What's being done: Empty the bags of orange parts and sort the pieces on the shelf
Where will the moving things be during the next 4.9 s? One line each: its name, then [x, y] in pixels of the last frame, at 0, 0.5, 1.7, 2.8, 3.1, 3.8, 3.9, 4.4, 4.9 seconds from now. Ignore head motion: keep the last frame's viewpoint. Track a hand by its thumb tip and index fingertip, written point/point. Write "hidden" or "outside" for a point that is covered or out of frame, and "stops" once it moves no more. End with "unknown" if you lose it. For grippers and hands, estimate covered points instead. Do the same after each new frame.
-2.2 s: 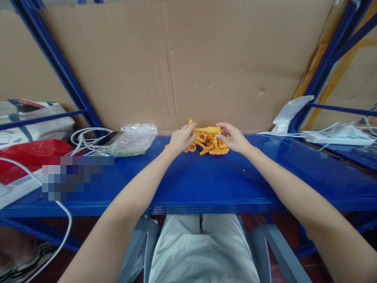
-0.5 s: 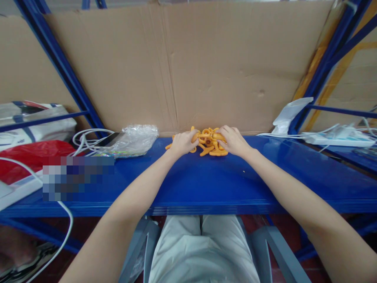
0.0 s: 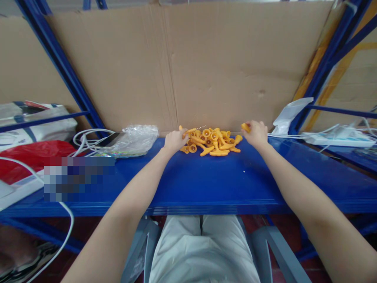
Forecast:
orange T-handle corkscrew: [183, 131] [171, 129] [165, 136] [161, 138] [161, 137] [161, 137] [160, 137] [160, 137] hidden
orange corkscrew sleeve: [246, 127] [252, 141] [235, 134] stops
left hand: [185, 135]/[184, 130] [171, 134]/[174, 129] [166, 142]/[170, 138] [162, 142]/[163, 138] [162, 141]/[163, 138] [164, 142]/[164, 138] [163, 142]/[163, 138] [162, 140]/[162, 139] [167, 136]/[169, 135]
right hand: [242, 129]/[242, 126] [250, 143]/[251, 142] [237, 131]/[236, 134] [239, 132]/[236, 136] [238, 133]/[236, 137] [238, 134]/[235, 137] [238, 134]/[235, 137] [236, 133]/[234, 138] [237, 131]/[241, 135]

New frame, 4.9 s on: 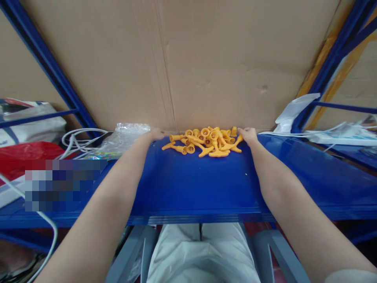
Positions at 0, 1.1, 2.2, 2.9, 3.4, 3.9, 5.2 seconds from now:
orange T-handle corkscrew: hidden [211, 143] [189, 128] [192, 131] [192, 131] [189, 130] [187, 131]
orange corkscrew sleeve: hidden [221, 132] [212, 132] [215, 135] [211, 137] [210, 134] [250, 136]
left hand: [164, 136]/[166, 134] [214, 146]/[213, 139] [192, 133]/[200, 128] [192, 137]/[204, 132] [193, 137]/[204, 132] [194, 135]/[200, 132] [192, 135]/[193, 135]
right hand: [237, 129]/[242, 134] [220, 109]/[230, 124] [213, 122]/[213, 134] [206, 139]/[210, 137] [209, 139]/[204, 136] [211, 137]/[203, 133] [247, 142]/[242, 136]

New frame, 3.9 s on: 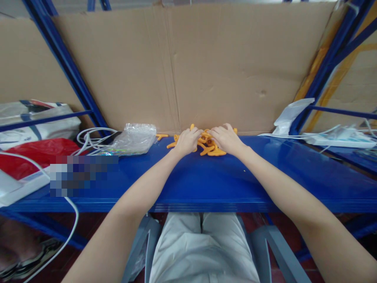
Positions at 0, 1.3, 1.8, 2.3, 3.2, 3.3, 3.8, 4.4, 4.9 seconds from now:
orange T-handle corkscrew: [193, 130] [191, 131] [194, 130] [181, 122] [167, 135] [168, 136] [163, 135] stops
orange corkscrew sleeve: [211, 134] [250, 137] [249, 137] [246, 135] [241, 133] stops
left hand: [197, 135]/[202, 132] [195, 135]/[196, 135] [194, 133]/[194, 133] [181, 126]/[181, 125] [163, 139]/[168, 137] [163, 139]/[168, 137] [161, 138]/[166, 138] [163, 135]/[167, 131] [195, 127]/[202, 123]
right hand: [213, 137]/[206, 133] [247, 143]/[243, 138] [244, 142]/[241, 138] unknown

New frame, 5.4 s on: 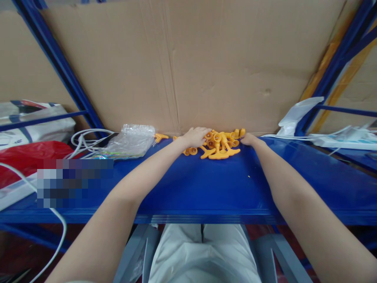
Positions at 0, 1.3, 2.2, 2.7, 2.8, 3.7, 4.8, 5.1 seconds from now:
orange T-handle corkscrew: hidden [223, 142] [203, 134] [203, 136] [202, 135] [203, 142] stops
orange corkscrew sleeve: hidden [227, 122] [223, 141] [222, 142] [221, 141] [219, 137] [217, 141] [217, 140]
left hand: [205, 139]/[211, 130] [218, 148]/[220, 137] [202, 140]/[205, 134] [203, 142]/[205, 136] [202, 142]/[205, 135] [207, 144]/[209, 142] [200, 144]/[205, 141] [202, 144]/[205, 141]
right hand: [240, 141]/[237, 140] [219, 134]/[218, 127] [216, 138]/[219, 140] [217, 145]/[213, 143] [217, 143]/[215, 140] [223, 137]/[217, 135] [219, 143]/[212, 141] [222, 141]/[213, 139]

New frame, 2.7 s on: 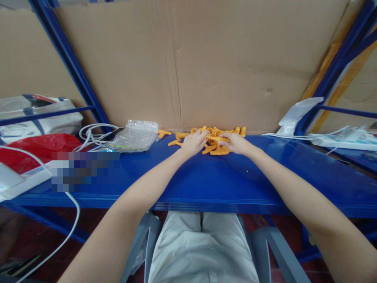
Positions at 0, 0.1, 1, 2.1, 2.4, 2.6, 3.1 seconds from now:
orange T-handle corkscrew: [204, 133] [204, 132] [205, 139] [202, 138] [203, 138] [204, 139] [209, 142]
left hand: [204, 138]/[207, 133] [204, 138]/[206, 132] [208, 140]/[210, 138] [202, 140]/[206, 137] [204, 141]/[207, 138] [206, 141]/[207, 138] [210, 144]/[207, 142]
right hand: [218, 142]/[214, 140] [218, 140]/[216, 137] [224, 134]/[218, 132] [220, 140]/[214, 138] [223, 137]/[214, 136] [226, 136]/[217, 135] [228, 136]/[222, 134]

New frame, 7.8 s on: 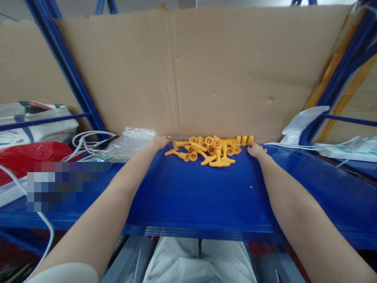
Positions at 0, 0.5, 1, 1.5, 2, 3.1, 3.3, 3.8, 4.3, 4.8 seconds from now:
orange corkscrew with sleeve: hidden hidden hidden hidden hidden [229, 140] [227, 132] [206, 148] [206, 149] [201, 153]
left hand: [168, 145]/[169, 146] [165, 145]/[167, 147] [166, 148]/[171, 146] [170, 148]/[169, 145] [170, 144]/[170, 142] [218, 145]/[220, 139] [227, 163]/[227, 157] [197, 148]/[202, 148] [200, 153]/[204, 154] [203, 161]/[198, 163]
right hand: [248, 147]/[246, 144] [249, 147]/[246, 144] [248, 147]/[246, 144] [249, 147]/[247, 144] [246, 140]/[244, 144] [228, 140]/[228, 141] [230, 133]/[230, 130] [211, 151]/[204, 143] [210, 151]/[207, 150] [210, 150]/[203, 153]

